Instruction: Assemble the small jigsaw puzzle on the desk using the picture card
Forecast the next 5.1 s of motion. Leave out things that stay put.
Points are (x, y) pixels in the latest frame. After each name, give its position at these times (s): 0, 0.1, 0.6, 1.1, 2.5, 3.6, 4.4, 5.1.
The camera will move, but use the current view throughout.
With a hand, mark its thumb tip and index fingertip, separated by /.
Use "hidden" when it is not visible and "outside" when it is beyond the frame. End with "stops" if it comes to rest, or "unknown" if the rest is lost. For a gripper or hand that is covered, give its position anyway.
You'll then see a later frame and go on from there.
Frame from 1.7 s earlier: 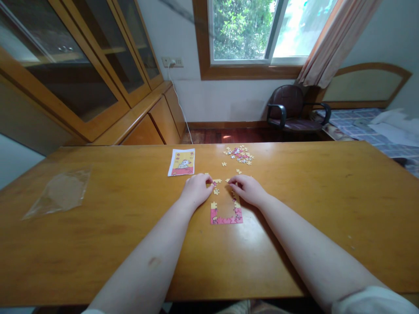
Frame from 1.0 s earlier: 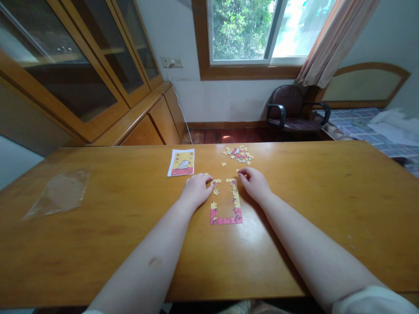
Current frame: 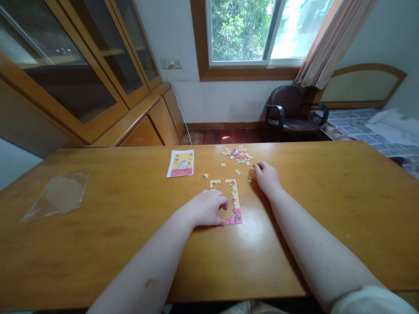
yellow puzzle piece with red marks: (206, 175) (206, 175) (206, 175) (206, 176) (204, 189) (211, 187) stops
left hand: (225, 225)/(225, 212) (224, 224)/(224, 212) (224, 199)/(220, 201) (203, 182)/(206, 176) (204, 191)/(202, 191) (210, 190)/(210, 190) (212, 189)/(213, 182) (213, 188)/(213, 182)
right hand: (256, 166)/(253, 169) (255, 166)/(253, 170) (253, 167)/(252, 170) (252, 167)/(251, 170) (221, 203)/(217, 192) (223, 196)/(222, 190) (223, 196)/(223, 193) (220, 211)/(215, 198)

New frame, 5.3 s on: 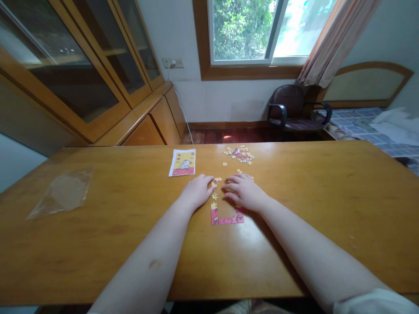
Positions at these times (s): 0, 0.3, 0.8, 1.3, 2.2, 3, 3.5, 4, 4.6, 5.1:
yellow puzzle piece: (252, 178) (251, 179) (251, 181) (251, 183) (228, 190) (215, 187) stops
left hand: (214, 187)/(214, 180) (215, 185)/(213, 179) (214, 184)/(212, 177) (214, 183)/(212, 176) (226, 193)/(229, 189) (214, 189)/(213, 187) (213, 191)/(214, 189) (212, 189)/(213, 188) (215, 187)/(216, 184) (215, 187)/(216, 185)
right hand: (226, 195)/(223, 189) (258, 178)/(250, 179) (254, 181)/(256, 181) (254, 184)/(254, 183) (229, 192)/(234, 187) (221, 211)/(216, 199) (220, 212)/(215, 197) (221, 207)/(217, 196) (220, 211)/(216, 198) (220, 211)/(216, 197)

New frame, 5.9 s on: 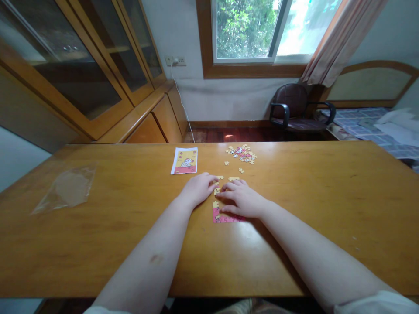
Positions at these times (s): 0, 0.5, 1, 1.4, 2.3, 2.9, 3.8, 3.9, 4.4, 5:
left hand: (216, 185)/(218, 181) (216, 186)/(217, 182) (216, 185)/(217, 183) (216, 185)/(217, 181) (216, 192)/(217, 180) (217, 192)/(217, 181) (220, 206)/(220, 181) (220, 200)/(219, 181) (216, 184)/(214, 177) (217, 188)/(216, 181)
right hand: (221, 212)/(216, 197) (221, 212)/(217, 197) (221, 213)/(216, 199) (221, 212)/(217, 197) (233, 192)/(232, 179) (236, 188)/(231, 180) (244, 176)/(240, 170) (245, 176)/(240, 171) (248, 173)/(244, 173) (247, 173)/(247, 174)

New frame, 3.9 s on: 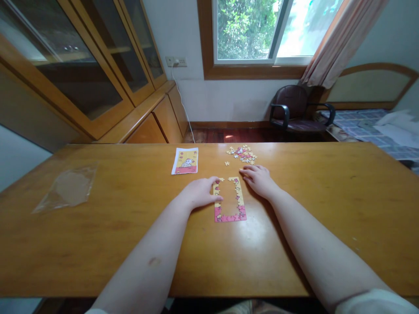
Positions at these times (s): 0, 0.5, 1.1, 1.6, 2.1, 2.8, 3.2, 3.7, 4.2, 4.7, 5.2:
yellow puzzle piece: (242, 172) (246, 173) (247, 175) (249, 174) (248, 176) (226, 191) (223, 188) (217, 194) stops
left hand: (221, 200)/(219, 181) (217, 184)/(215, 178) (218, 189)/(216, 181) (217, 186)/(215, 179) (217, 185)/(215, 179) (225, 190)/(222, 193) (223, 187)/(221, 190) (218, 184)/(213, 184) (216, 180)/(214, 183) (217, 193)/(214, 192) (214, 196)/(210, 196)
right hand: (245, 176)/(240, 172) (249, 173)/(244, 174) (247, 174)/(247, 175) (251, 174)/(250, 176) (250, 177)/(250, 178) (229, 193)/(229, 193) (227, 192)/(228, 190) (223, 198)/(222, 199) (219, 202)/(218, 202) (221, 199)/(221, 199) (223, 197)/(220, 196)

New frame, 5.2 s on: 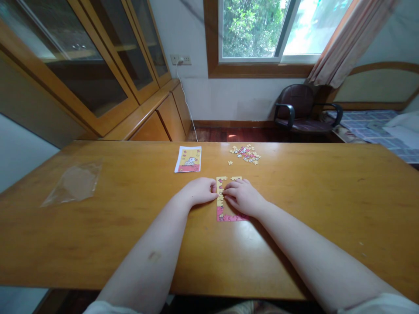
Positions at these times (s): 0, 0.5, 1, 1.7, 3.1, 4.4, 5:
yellow puzzle piece: (230, 162) (230, 162) (230, 162) (230, 162) (241, 170) (234, 172) (223, 176)
left hand: (216, 196)/(213, 195) (218, 190)/(215, 191) (220, 189)/(220, 179) (220, 181)/(220, 176) (221, 189)/(222, 176) (221, 181)/(221, 177) (221, 178)/(220, 180)
right hand: (225, 196)/(223, 196) (226, 198)/(222, 198) (224, 201)/(221, 202) (240, 175)/(238, 173) (242, 171)/(243, 169) (237, 172)/(236, 171) (226, 181)/(224, 180)

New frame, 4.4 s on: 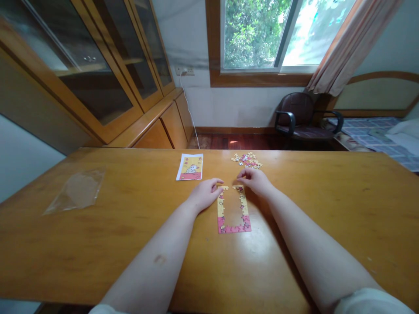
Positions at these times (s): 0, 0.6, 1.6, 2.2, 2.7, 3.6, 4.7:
yellow puzzle piece: (236, 181) (225, 184) (228, 188) stops
left hand: (223, 189)/(223, 185) (223, 186)/(222, 189) (222, 190)/(223, 190) (222, 190)/(224, 190) (222, 190)/(224, 190) (222, 190)/(224, 189) (222, 206)/(227, 189)
right hand: (238, 180)/(238, 179) (228, 189)/(226, 189) (232, 189)/(230, 191) (232, 188)/(229, 191) (238, 187)/(233, 185) (237, 188)/(231, 190) (241, 184)/(240, 185)

